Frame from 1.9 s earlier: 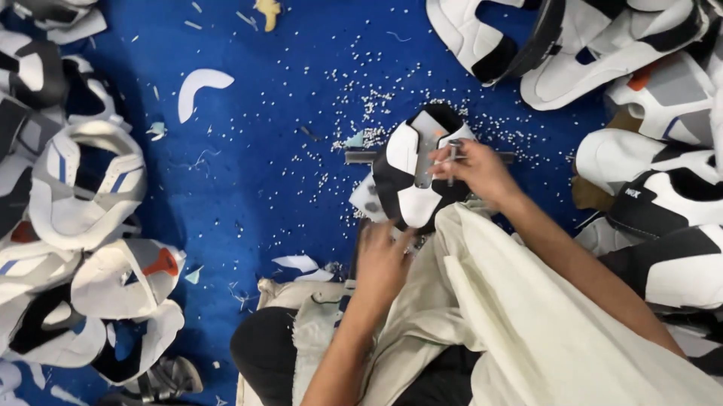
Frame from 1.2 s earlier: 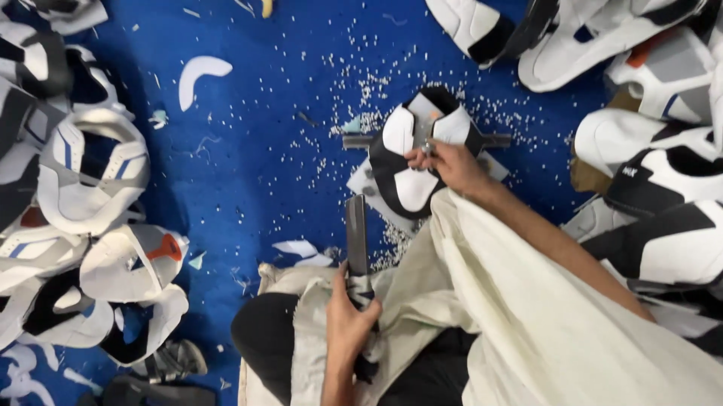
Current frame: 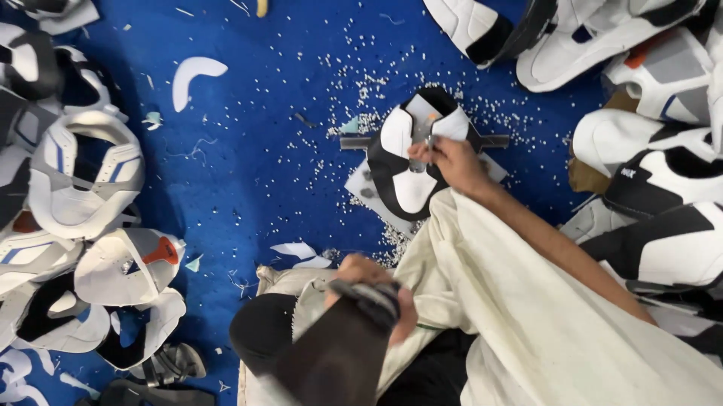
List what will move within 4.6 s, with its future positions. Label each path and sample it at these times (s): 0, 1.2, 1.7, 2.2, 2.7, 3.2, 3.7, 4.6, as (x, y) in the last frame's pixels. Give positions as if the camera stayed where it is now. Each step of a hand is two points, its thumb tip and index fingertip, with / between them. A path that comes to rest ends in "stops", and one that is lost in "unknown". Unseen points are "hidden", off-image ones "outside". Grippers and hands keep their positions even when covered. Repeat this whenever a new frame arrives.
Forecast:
flat metal striking bar with wrapped handle: (339, 344) (415, 199) (410, 193) (384, 222) (371, 215) (305, 364) (308, 267) (373, 210)
small metal hole punch: (430, 141) hidden (432, 144) (442, 110) (454, 96) (400, 143) (401, 141) hidden
left hand: (405, 291)/(377, 279) (411, 237)/(392, 227) (413, 234)/(391, 229) (414, 258)/(386, 233) (391, 254)/(369, 244) (388, 293)/(359, 282) (384, 276)/(351, 260) (390, 242)/(371, 237)
right hand: (424, 154)/(419, 154) (435, 144)/(424, 135) (433, 134)/(424, 133) (438, 109)/(433, 112) (444, 100)/(438, 103) (397, 156)/(391, 156) (396, 142)/(391, 144) (402, 151)/(390, 143)

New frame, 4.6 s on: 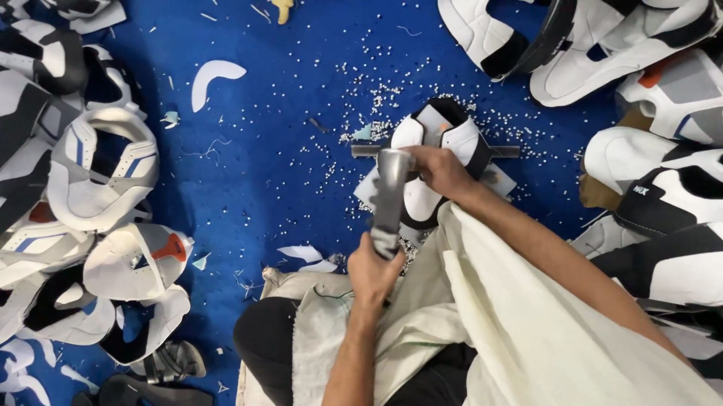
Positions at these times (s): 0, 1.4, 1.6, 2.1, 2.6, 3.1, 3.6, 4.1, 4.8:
flat metal striking bar with wrapped handle: (389, 209) (397, 181) (375, 244) (388, 254) (388, 254) (388, 254) (388, 254) (390, 248) (383, 250)
small metal hole punch: hidden hidden (486, 74) (550, 59) (475, 155) (505, 124) (534, 94) (563, 65) (438, 148)
black and white shoe upper: (433, 164) (433, 164) (433, 164) (441, 151) hidden hidden hidden hidden hidden
black and white shoe upper: (499, 34) (499, 34) (499, 34) (505, 22) (399, 149) (432, 160) stops
left hand: (399, 245)/(380, 239) (402, 222)/(375, 207) (379, 284)/(354, 275) (404, 136)/(383, 134) (370, 150)/(363, 135) (402, 203)/(414, 182) (424, 240)/(423, 216) (383, 299)/(357, 256) (382, 308)/(349, 262)
right hand: (414, 155)/(403, 147) (415, 125)/(409, 119) (473, 85)/(470, 84) (515, 66)/(532, 46) (446, 165)/(454, 139) (455, 184)/(452, 150) (460, 161)/(453, 159) (557, 81)/(552, 79) (435, 154)/(432, 157)

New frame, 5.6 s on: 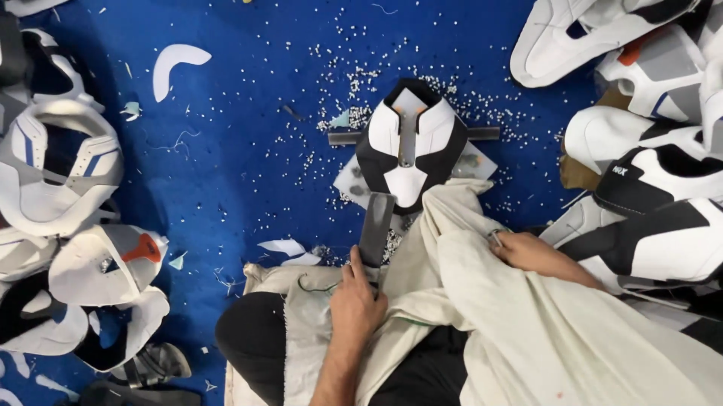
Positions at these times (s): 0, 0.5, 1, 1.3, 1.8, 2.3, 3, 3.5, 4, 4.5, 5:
flat metal striking bar with wrapped handle: (374, 242) (370, 246) (371, 241) (354, 248) (391, 215) (312, 377) (393, 204) (405, 189) (381, 241) (375, 270) (329, 242)
small metal hole punch: (496, 238) (442, 126) (413, 139) (410, 150) (413, 141) (416, 133) (413, 149) (416, 140) (419, 131) (423, 112) (384, 139)
left hand: (380, 296)/(350, 246) (380, 292)/(350, 246) (377, 289)/(349, 244) (375, 294)/(341, 251) (396, 256)/(373, 245) (393, 293)/(360, 285) (396, 240)/(373, 236) (399, 232)/(380, 225) (399, 237)/(373, 225) (400, 231)/(375, 224) (371, 272)/(343, 258)
right hand: (495, 252)/(499, 250) (438, 141)/(445, 139) (410, 148)/(408, 152) (411, 154)/(400, 153) (419, 158)/(404, 154) (411, 138)/(404, 140) (415, 145)/(406, 140) (417, 139)/(405, 129) (420, 130)/(409, 119) (420, 114)/(412, 112) (382, 144)/(379, 145)

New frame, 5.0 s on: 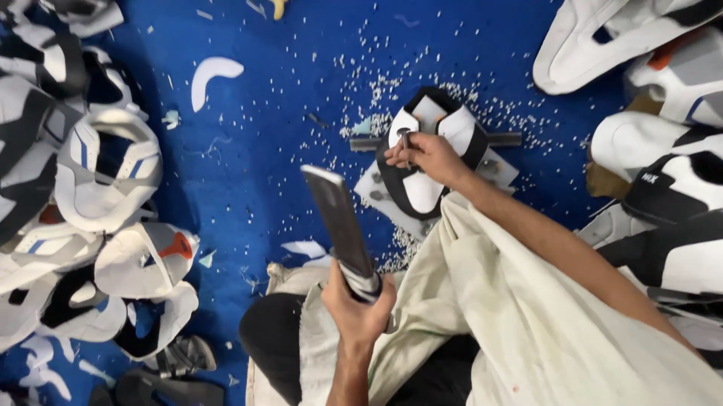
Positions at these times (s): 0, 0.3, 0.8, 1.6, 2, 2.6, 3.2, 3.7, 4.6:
flat metal striking bar with wrapped handle: (347, 239) (324, 359) (293, 322) (384, 210) (395, 196) (378, 204) (373, 206) (380, 264) (380, 264)
small metal hole punch: (404, 144) (404, 149) (409, 136) (407, 147) (408, 139) (411, 125) (418, 118) (581, 80) (481, 135)
black and white shoe upper: (608, 36) (608, 36) (608, 36) (608, 36) (608, 36) (608, 36) (608, 36) (630, 22) (422, 178)
left hand: (389, 272)/(362, 258) (388, 286)/(370, 282) (387, 279)/(358, 268) (401, 248)/(378, 236) (400, 238)/(379, 230) (402, 238)/(378, 225) (394, 245)/(370, 234) (388, 206)/(349, 189) (386, 166)/(379, 155)
right hand: (402, 149)/(399, 150) (406, 159)/(396, 155) (408, 147)/(400, 146) (412, 149)/(402, 145) (411, 145)/(402, 141) (410, 128)/(401, 125) (414, 125)/(408, 119) (573, 91)/(559, 83) (447, 160)/(456, 117)

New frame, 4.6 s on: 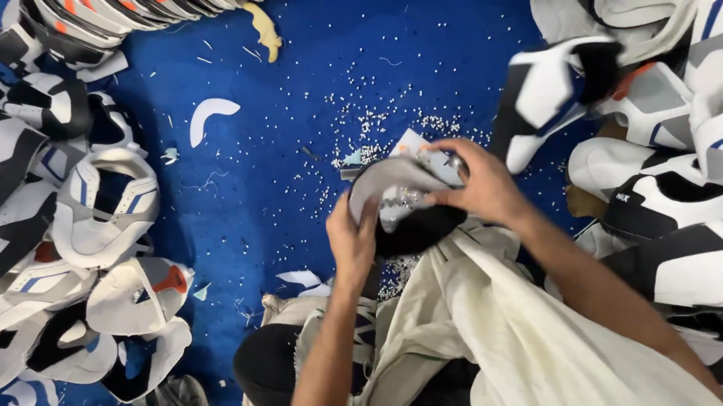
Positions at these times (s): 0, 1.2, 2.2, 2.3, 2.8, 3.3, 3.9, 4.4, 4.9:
flat metal striking bar with wrapped handle: (367, 293) (365, 257) (326, 292) (350, 354) (347, 259) (388, 233) (392, 225) (383, 223) (385, 219)
small metal hole punch: (456, 164) (439, 160) (416, 188) (419, 192) (423, 165) (423, 177) (428, 153) (431, 145) (431, 144)
black and white shoe upper: (404, 205) (412, 181) stops
left hand: (371, 195)/(364, 185) (393, 282)/(381, 253) (388, 321)/(342, 289) (401, 298)/(374, 287) (392, 294)/(368, 279) (403, 276)/(382, 268) (408, 269)/(384, 260) (405, 265)/(382, 256) (407, 262)/(386, 253)
right hand: (427, 187)/(432, 148) (436, 173)/(427, 166) (412, 193)/(401, 186) (412, 195)/(400, 187) (419, 166)/(416, 169) (420, 182)/(416, 178) (424, 164)/(416, 159) (424, 159)/(415, 156) (425, 148)/(417, 146)

